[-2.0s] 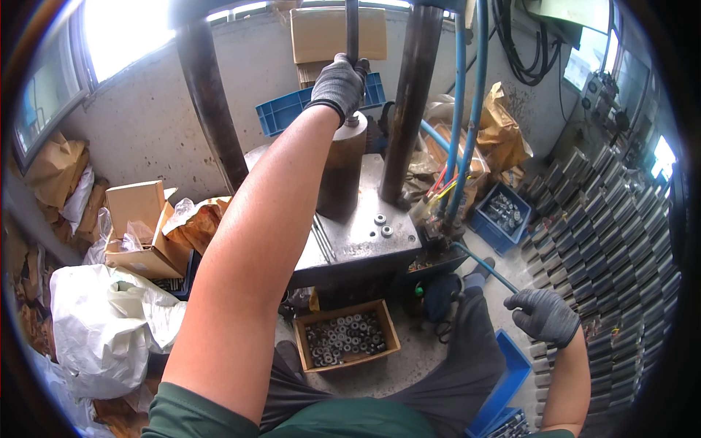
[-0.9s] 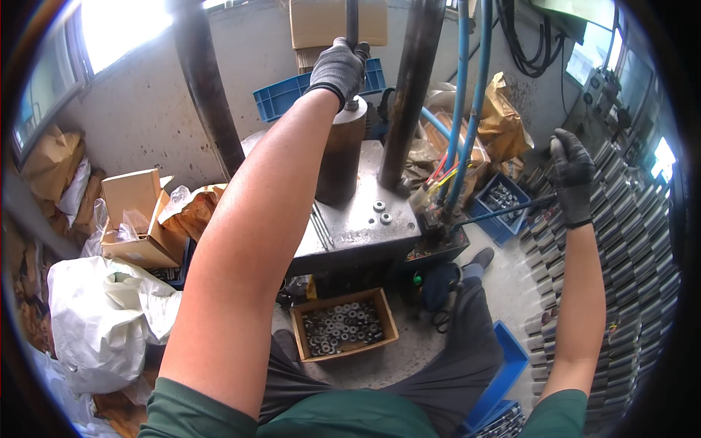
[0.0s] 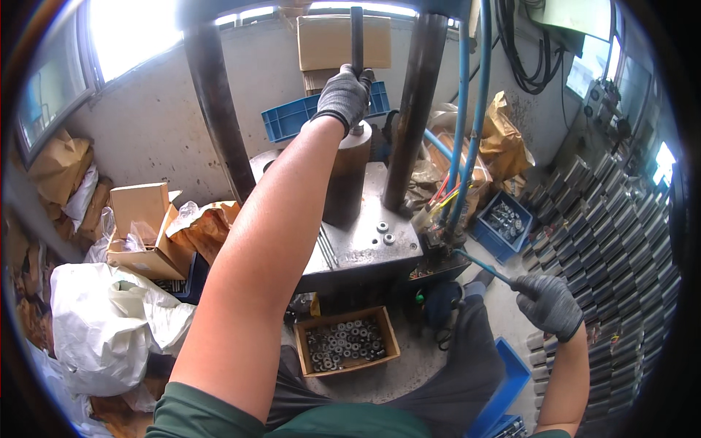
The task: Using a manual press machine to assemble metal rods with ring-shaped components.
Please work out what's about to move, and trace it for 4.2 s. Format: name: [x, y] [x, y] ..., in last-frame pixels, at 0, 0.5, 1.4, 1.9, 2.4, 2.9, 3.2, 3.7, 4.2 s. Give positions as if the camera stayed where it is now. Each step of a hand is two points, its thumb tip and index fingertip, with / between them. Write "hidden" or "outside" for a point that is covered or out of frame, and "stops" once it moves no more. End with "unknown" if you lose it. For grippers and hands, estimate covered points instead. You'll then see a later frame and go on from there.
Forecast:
blue press lever with ball knob: [496, 274] [497, 288] [499, 288] [496, 286] [497, 289] [496, 288] [496, 286] [509, 230] [512, 227]
dark metal sleeve tube: [357, 46] [360, 43] [358, 45] [357, 47] [358, 49] [358, 50] [357, 53] [356, 52] [373, 80]
left hand: [370, 70]/[357, 77] [370, 69]/[356, 74] [369, 69]/[356, 74] [369, 71]/[356, 77] [370, 70]/[355, 78] [371, 71]/[355, 78] [370, 71]/[354, 78] [370, 71]/[354, 78] [372, 102]/[366, 99]
right hand: [520, 298]/[514, 284] [506, 336]/[505, 330] [511, 331]/[506, 323] [511, 333]/[505, 324] [511, 333]/[506, 324] [512, 331]/[506, 322] [513, 328]/[508, 319] [543, 162]/[542, 158] [544, 165]/[544, 164]

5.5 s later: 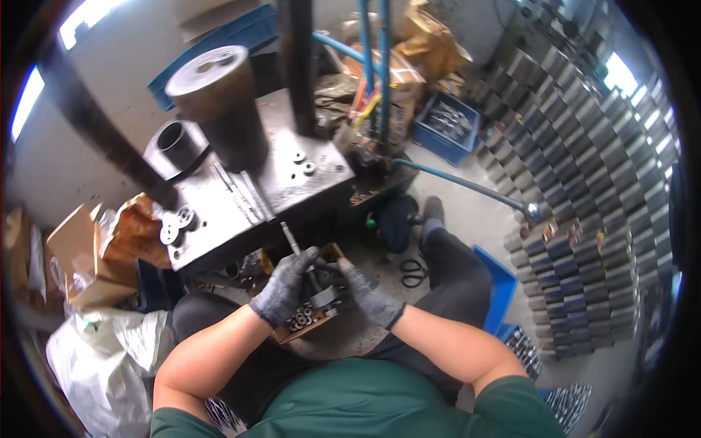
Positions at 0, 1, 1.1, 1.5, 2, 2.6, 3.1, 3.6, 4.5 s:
metal rod with fitted rotor and bearings: [308, 268] [426, 233] [452, 225] [530, 308] [520, 378] [518, 411] [511, 397] hidden hidden
left hand: [313, 244]/[324, 261] [300, 273]/[304, 264] [300, 276]/[304, 267] [296, 286]/[302, 277] [301, 296]/[305, 287] [273, 291]/[275, 285] [277, 291]/[278, 286] [324, 302]/[318, 288] [265, 230]/[259, 209]
right hand: [338, 260]/[322, 270] [428, 250]/[407, 237] [454, 251]/[432, 234] [529, 307]/[520, 305] [520, 394]/[521, 399] [519, 398]/[525, 396] [505, 406]/[508, 405] [529, 295]/[524, 291] [340, 195]/[325, 182]

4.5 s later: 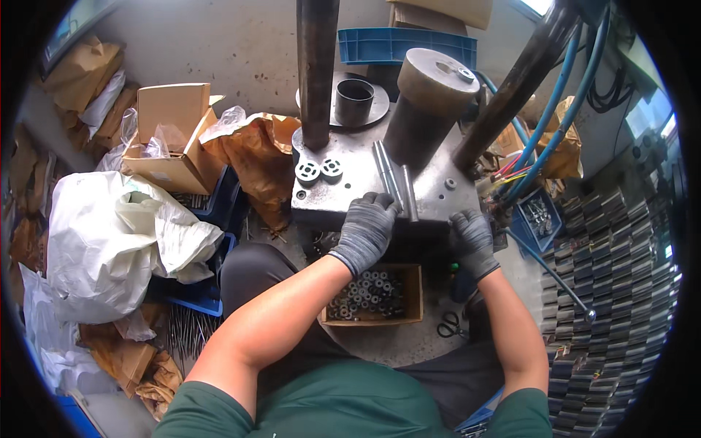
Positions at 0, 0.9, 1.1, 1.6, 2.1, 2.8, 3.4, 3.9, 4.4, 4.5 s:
slim steel rod: [384, 177] [444, 252] [451, 253] [451, 260] [452, 282] [448, 283] [442, 250] [256, 147] [275, 134] [272, 134]
small steel ring bearing: hidden hidden [452, 268] [465, 258] [473, 254] [460, 251] [446, 247] [256, 143] [282, 135] [278, 136]
left hand: [389, 223]/[396, 204] [445, 237]/[440, 231] [452, 253]/[446, 240] [447, 274]/[443, 271] [438, 305]/[435, 301] [436, 300]/[435, 291] [435, 264]/[437, 245] [271, 142]/[258, 132] [294, 146]/[290, 133] [289, 145]/[284, 132]
right hand: [456, 232]/[452, 215] [448, 267]/[445, 263] [449, 269]/[445, 264] [461, 265]/[460, 254] [474, 260]/[471, 247] [459, 265]/[450, 259] [449, 273]/[450, 254] [451, 279]/[448, 262] [428, 293]/[429, 281] [424, 301]/[423, 290]

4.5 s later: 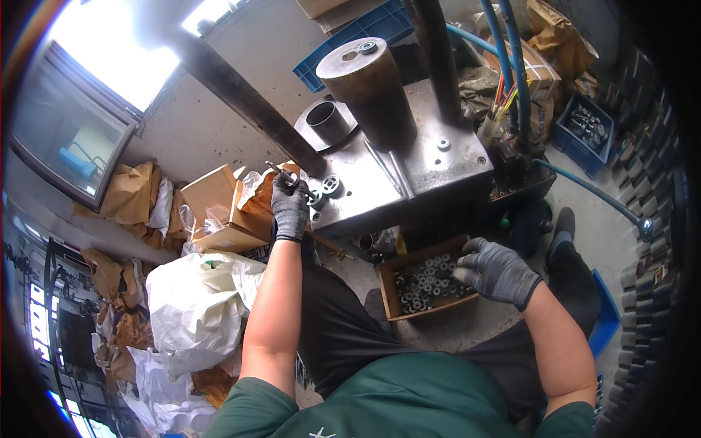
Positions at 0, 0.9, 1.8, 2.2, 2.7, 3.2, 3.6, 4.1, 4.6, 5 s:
dark metal sleeve tube: [402, 175] [402, 175] [402, 175] [402, 175] [402, 175] [402, 175] [400, 175] [372, 158] [291, 16] [306, 2]
slim steel rod: [287, 178] [294, 181] [302, 179] [325, 166] [399, 224] [424, 245] [424, 227] [401, 210] [320, 53] [332, 37]
small steel ring bearing: [288, 180] [298, 182] [306, 179] [325, 164] [399, 219] [423, 239] [419, 218] [396, 199] [312, 44] [326, 31]
round slotted metal rotor: [314, 198] [312, 191] hidden hidden [412, 265] [435, 284] [435, 260] [409, 226] [333, 62] hidden
left hand: [302, 181]/[293, 174] [313, 183]/[310, 185] [315, 180]/[309, 177] [324, 177]/[318, 173] [420, 238]/[418, 236] [442, 251]/[442, 254] [427, 224]/[437, 234] [404, 203]/[409, 196] [325, 39]/[325, 42] [344, 29]/[345, 33]
right hand: [458, 273]/[462, 261] [466, 286]/[469, 271] [468, 289]/[471, 274] [467, 292]/[471, 277] [470, 287]/[472, 271] [477, 288]/[481, 271] [476, 286]/[478, 269] [468, 283]/[468, 268] [466, 275]/[458, 268] [459, 285]/[460, 276]

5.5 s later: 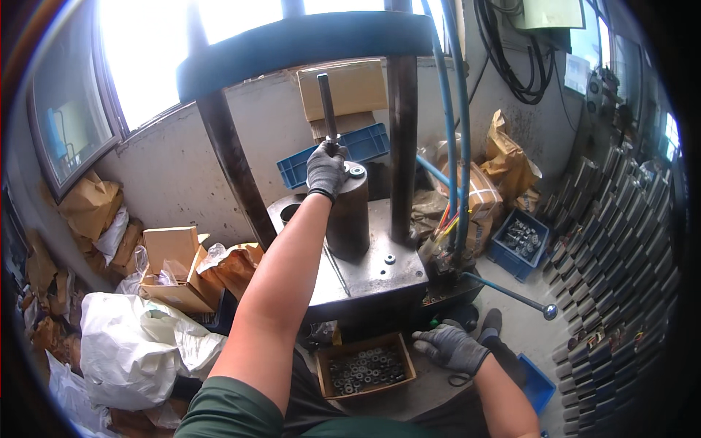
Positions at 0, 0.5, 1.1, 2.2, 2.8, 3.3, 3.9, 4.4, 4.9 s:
blue press lever with ball knob: [508, 292] [500, 288] [497, 307] [499, 308] [514, 250] [500, 313] [500, 307] stops
dark metal sleeve tube: [328, 106] [343, 103] [349, 99] [350, 97] [352, 100] [345, 102] [340, 103] stops
left hand: [343, 148]/[338, 147] [352, 145]/[344, 143] [349, 137]/[341, 127] [348, 145]/[342, 130] [358, 144]/[344, 134] [335, 139]/[337, 137] [339, 137]/[344, 133] stops
right hand: [418, 347]/[417, 337] [523, 320]/[521, 306] [507, 354]/[520, 352] [516, 346]/[524, 348] [540, 186]/[541, 185] [509, 366]/[511, 358] [515, 346]/[516, 341] [515, 350]/[514, 344] [517, 344]/[515, 336]

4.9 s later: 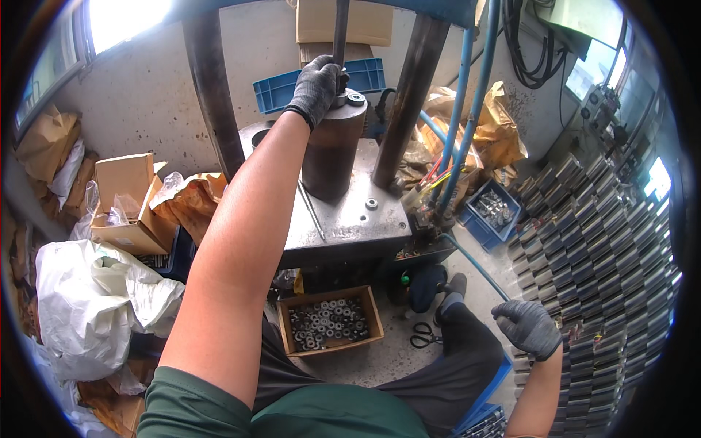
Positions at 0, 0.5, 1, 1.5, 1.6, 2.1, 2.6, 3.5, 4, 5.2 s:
blue press lever with ball knob: [485, 275] [495, 271] [517, 215] [506, 212] [503, 215] [499, 241] [501, 261] [501, 261] [501, 261] [508, 251]
dark metal sleeve tube: [340, 31] [339, 33] [322, 36] [328, 36] [334, 37] [345, 37] [355, 33] [346, 35] [271, 48] [336, 21]
slim steel rod: [338, 83] [338, 82] [324, 84] [327, 86] [332, 86] [340, 84] hidden hidden [326, 75] [346, 79]
small steel ring bearing: hidden hidden hidden [326, 72] [333, 73] [342, 73] hidden hidden hidden hidden
small steel ring bearing: [371, 204] [371, 204] [371, 204] [371, 204] [371, 204] [371, 204] [371, 204] [365, 94] hidden hidden
round slotted metal rotor: [338, 101] [338, 101] [324, 100] [326, 101] [334, 103] hidden hidden hidden [335, 79] [351, 80]
left hand: [335, 66]/[342, 62] [336, 67]/[343, 62] [320, 69]/[328, 63] [312, 63]/[315, 59] [322, 64]/[326, 59] [324, 62]/[323, 59] [356, 65]/[343, 69] [352, 66]/[342, 70] [318, 53]/[319, 61] [357, 51]/[349, 58]
right hand: [501, 317]/[498, 309] [511, 304]/[508, 294] [523, 145]/[531, 156] [526, 155]/[534, 161] [528, 158]/[536, 163] [532, 218]/[538, 214] [412, 243]/[408, 229] [362, 100]/[364, 89] [346, 100]/[352, 95] [488, 270]/[492, 264]

